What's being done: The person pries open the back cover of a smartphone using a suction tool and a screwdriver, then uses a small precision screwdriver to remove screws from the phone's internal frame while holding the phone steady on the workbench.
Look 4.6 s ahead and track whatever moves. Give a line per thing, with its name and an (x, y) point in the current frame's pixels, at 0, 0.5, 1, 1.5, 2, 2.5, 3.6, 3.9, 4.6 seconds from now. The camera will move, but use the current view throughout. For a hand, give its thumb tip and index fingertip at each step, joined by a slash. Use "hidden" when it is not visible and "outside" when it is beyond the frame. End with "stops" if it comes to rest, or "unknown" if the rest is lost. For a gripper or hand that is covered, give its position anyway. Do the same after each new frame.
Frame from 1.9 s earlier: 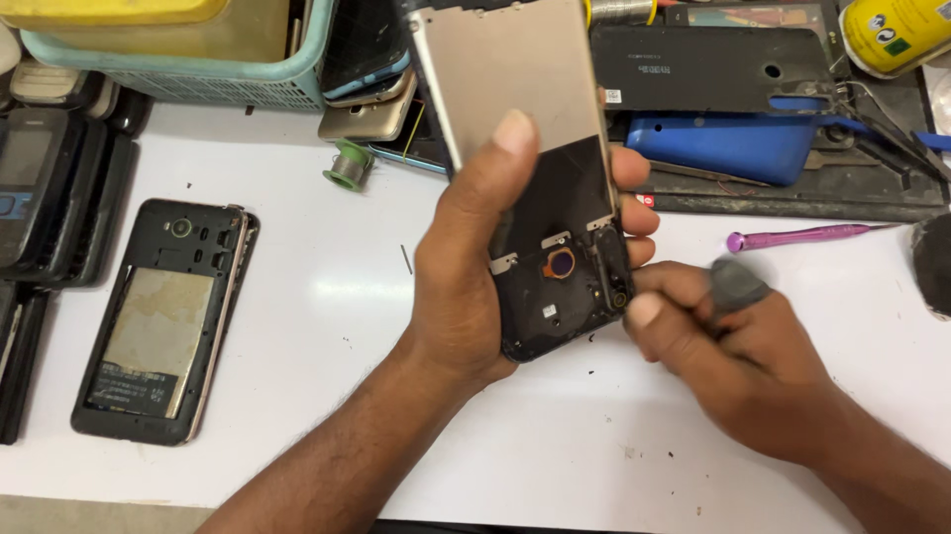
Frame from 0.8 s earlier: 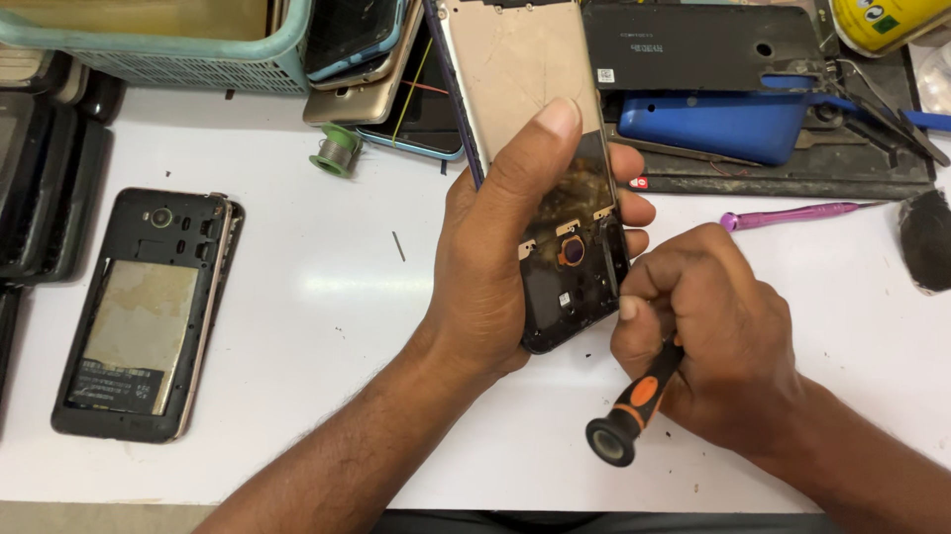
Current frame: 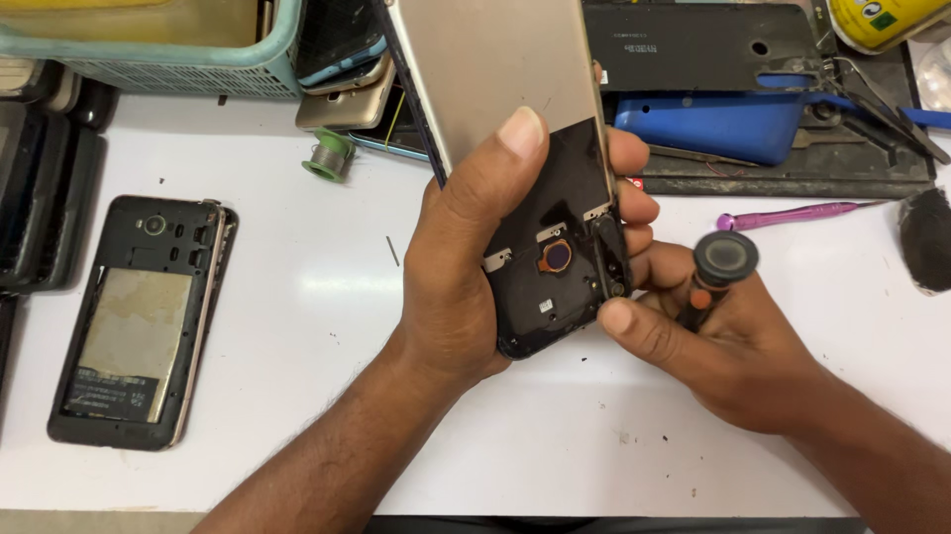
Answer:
opened smartphone with silver plate and purple fingerprint sensor: (520, 145) (520, 141) (548, 150) (533, 145) (535, 152) (512, 145) (542, 152) (529, 154) (539, 146)
black and orange precision screwdriver: (704, 294) (697, 310) (667, 305) (697, 288) (691, 283) (694, 313) (733, 306) (781, 294) (771, 280)
left hand: (516, 120)/(622, 151) (510, 129)/(624, 151) (609, 185)/(636, 180) (576, 172)/(616, 171) (589, 177)/(622, 163) (592, 160)/(587, 156) (628, 185)/(613, 197) (598, 154)/(617, 173) (558, 202)/(607, 95)
right hand: (620, 318)/(599, 313) (624, 325)/(604, 322) (625, 328)/(633, 342) (634, 303)/(627, 333) (628, 304)/(614, 324) (611, 288)/(613, 264) (659, 304)/(659, 310) (690, 291)/(693, 294) (691, 266)/(630, 281)

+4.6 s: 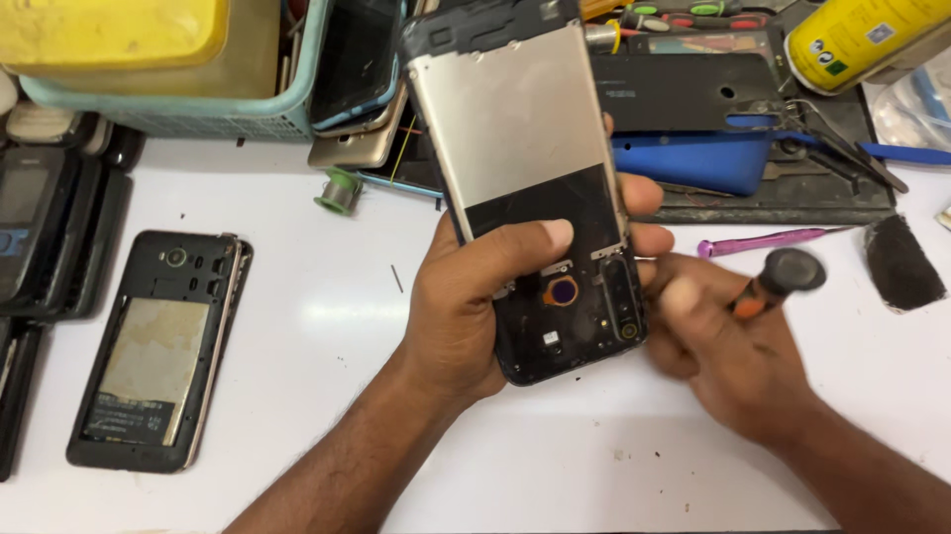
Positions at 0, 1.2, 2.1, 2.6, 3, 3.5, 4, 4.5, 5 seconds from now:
opened smartphone with silver plate and purple fingerprint sensor: (532, 181) (530, 205) (523, 193) (552, 204) (555, 201) (563, 202) (566, 217) (548, 209) (567, 228)
black and orange precision screwdriver: (755, 301) (725, 338) (686, 342) (664, 352) (724, 320) (838, 272) (857, 283) (699, 317) (736, 298)
left hand: (551, 231)/(593, 134) (567, 243)/(590, 172) (566, 236)/(590, 186) (585, 244)/(601, 199) (587, 254)/(616, 207) (595, 264)/(628, 212) (594, 273)/(621, 217) (572, 260)/(600, 201) (592, 277)/(620, 230)
right hand: (680, 289)/(623, 304) (647, 308)/(636, 359) (620, 320)/(621, 300) (625, 335)/(644, 324) (656, 340)/(657, 340) (742, 299)/(730, 301) (841, 231)/(829, 249) (623, 329)/(633, 344) (675, 284)/(622, 314)

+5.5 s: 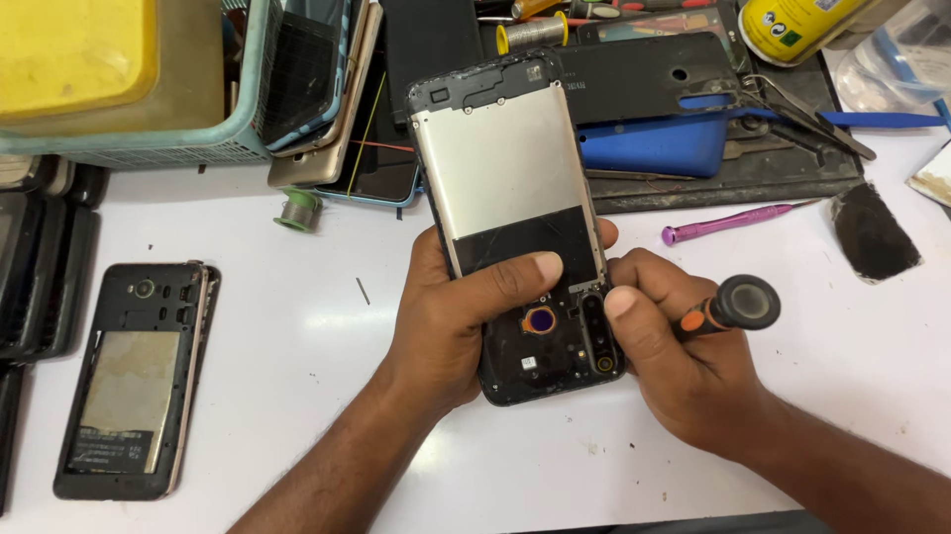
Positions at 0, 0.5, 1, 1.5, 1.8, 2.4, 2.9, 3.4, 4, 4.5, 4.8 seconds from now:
opened smartphone with silver plate and purple fingerprint sensor: (516, 223) (497, 209) (516, 224) (529, 225) (541, 221) (536, 215) (528, 215) (547, 240) (501, 228) (518, 232) (541, 244)
black and orange precision screwdriver: (704, 317) (742, 296) (609, 343) (678, 296) (724, 260) (753, 230) (716, 268) (681, 277) (723, 250) (687, 334) (658, 317)
left hand: (546, 264)/(569, 210) (532, 247)/(550, 195) (547, 269)/(562, 229) (556, 272)/(579, 230) (565, 274)/(578, 237) (569, 262)/(584, 216) (555, 269)/(570, 230) (563, 300)/(566, 265) (526, 274)/(545, 214) (547, 290)/(549, 271) (565, 301)/(565, 271)
right hand: (622, 300)/(608, 331) (622, 286)/(610, 267) (586, 316)/(609, 295) (618, 307)/(627, 315) (648, 293)/(653, 313) (681, 251)/(653, 265) (621, 290)/(615, 277) (616, 289)/(623, 310) (642, 283)/(637, 294) (604, 303)/(611, 286) (609, 321)/(627, 309)

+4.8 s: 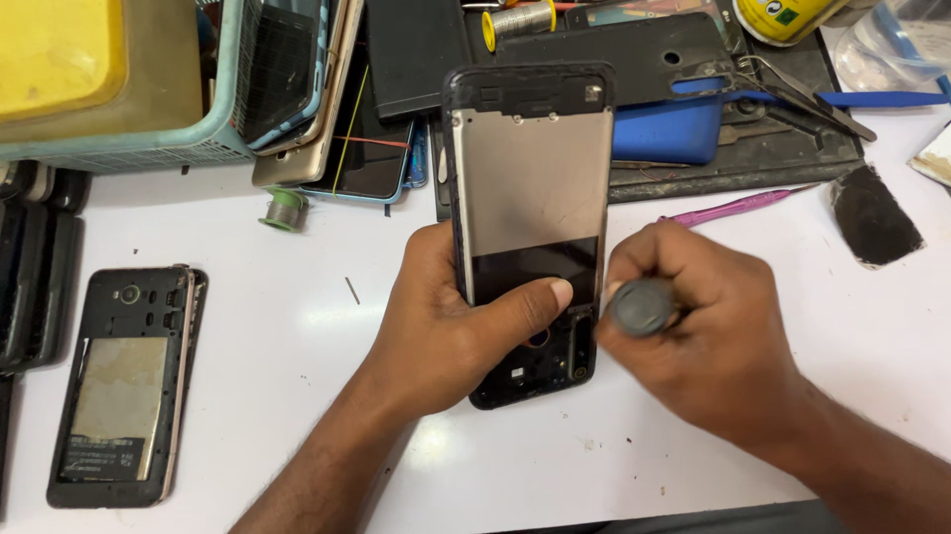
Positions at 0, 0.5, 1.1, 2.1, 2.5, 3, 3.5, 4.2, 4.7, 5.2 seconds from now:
opened smartphone with silver plate and purple fingerprint sensor: (533, 237) (526, 231) (522, 224) (425, 129) (376, 125) (452, 161) (426, 144) (377, 97) (383, 78) (398, 89)
black and orange precision screwdriver: (654, 309) (747, 222) (674, 313) (629, 237) (626, 204) (580, 167) (523, 120) stops
small black card with gold lettering: (874, 217) (874, 217) (874, 217) (874, 217) (874, 217) (874, 217) (877, 202) (562, 273) (460, 328) outside
left hand: (559, 294)/(559, 264) (542, 273)/(535, 182) (535, 255)/(526, 169) (438, 152)/(427, 74) (370, 134)/(392, 81) (459, 170)/(449, 107) (427, 145)/(429, 69) (357, 99)/(366, 61) (351, 81)/(355, 56) (363, 106)/(369, 76)
right hand: (605, 313)/(623, 300) (675, 212)/(677, 293) (606, 345)/(615, 346) (615, 265)/(618, 257) (645, 234)/(628, 194) (531, 250)/(516, 214) (846, 230)/(921, 181) (630, 295)/(590, 264) (537, 354)/(497, 326) outside/(439, 498)

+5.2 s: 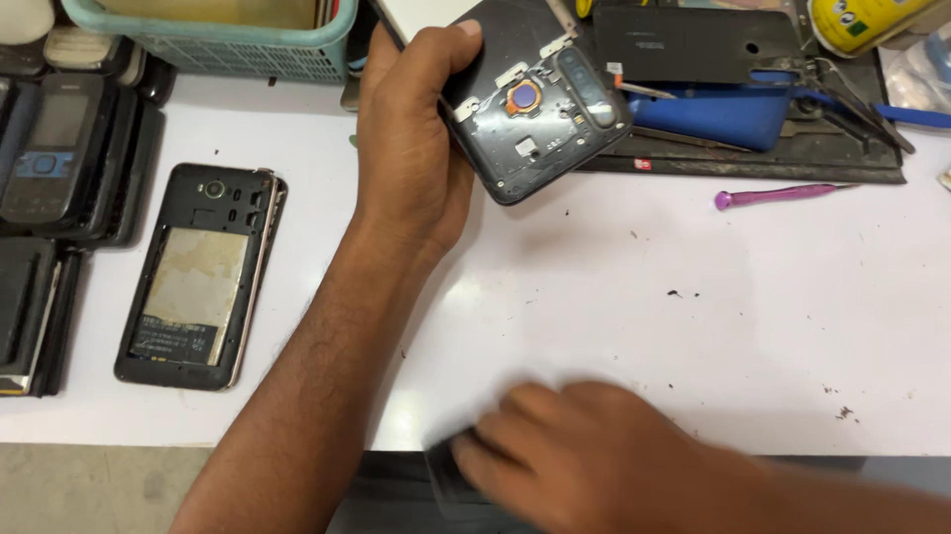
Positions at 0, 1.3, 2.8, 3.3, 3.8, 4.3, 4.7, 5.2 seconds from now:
opened smartphone with silver plate and purple fingerprint sensor: (490, 37) (518, 77) (619, 272) (594, 282) (579, 288) (577, 290) (574, 295) (556, 294)
black and orange precision screwdriver: (624, 85) (624, 85) (780, 151) (749, 189) (734, 199) (729, 150) (685, 229) (672, 221)
small black card with gold lettering: (453, 475) (627, 442) (852, 211) stops
left hand: (458, 46)/(463, 20) (488, 77)/(503, 27) (584, 295)/(630, 229) (601, 277)/(610, 226) (608, 275)/(605, 231) (613, 274)/(624, 215) (611, 286)/(627, 233) (597, 287)/(596, 237)
right hand: (520, 483)/(464, 435) (678, 446)/(668, 418) (774, 205)/(723, 230) (721, 264)/(682, 250) (694, 257)/(683, 287) (697, 203)/(671, 254) (662, 255)/(666, 209) (674, 285)/(680, 255)

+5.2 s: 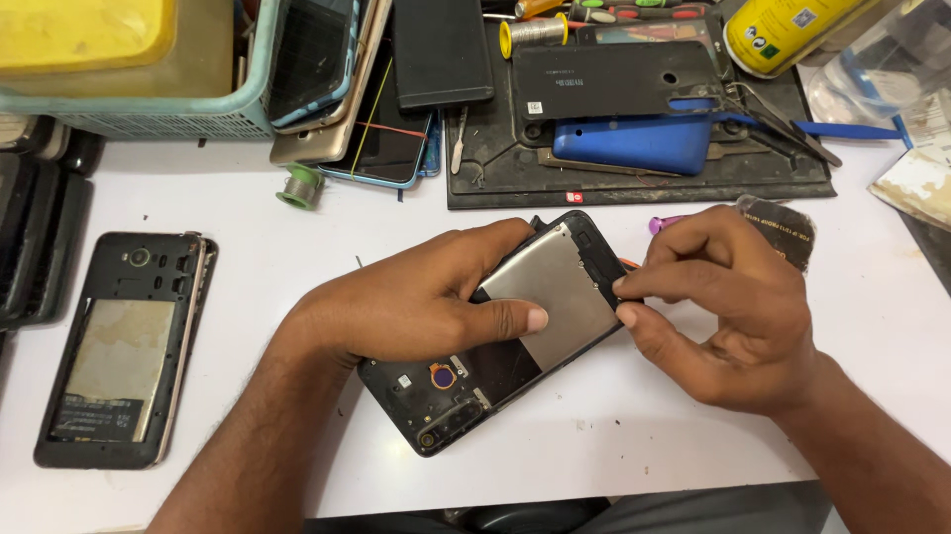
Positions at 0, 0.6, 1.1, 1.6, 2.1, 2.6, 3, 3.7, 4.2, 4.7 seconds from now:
opened smartphone with silver plate and purple fingerprint sensor: (502, 334) (458, 312) (469, 343) (498, 335) (506, 335) (497, 330) stops
left hand: (545, 322)/(549, 267) (502, 304)/(515, 244) (498, 353)/(496, 294) (490, 405)/(512, 293) (498, 404)/(522, 303) (506, 406)/(527, 294) (515, 369)/(506, 278) (471, 409)/(493, 288) (479, 408)/(502, 289) (488, 404)/(509, 282)
right hand: (626, 311)/(628, 282) (659, 236)/(668, 241) (643, 242)/(654, 256) (639, 251)/(643, 255) (640, 257)/(645, 250) (653, 254)/(655, 261) (606, 275)/(613, 269) (771, 197)/(778, 182) (777, 183)/(780, 168) (778, 192)/(777, 172)

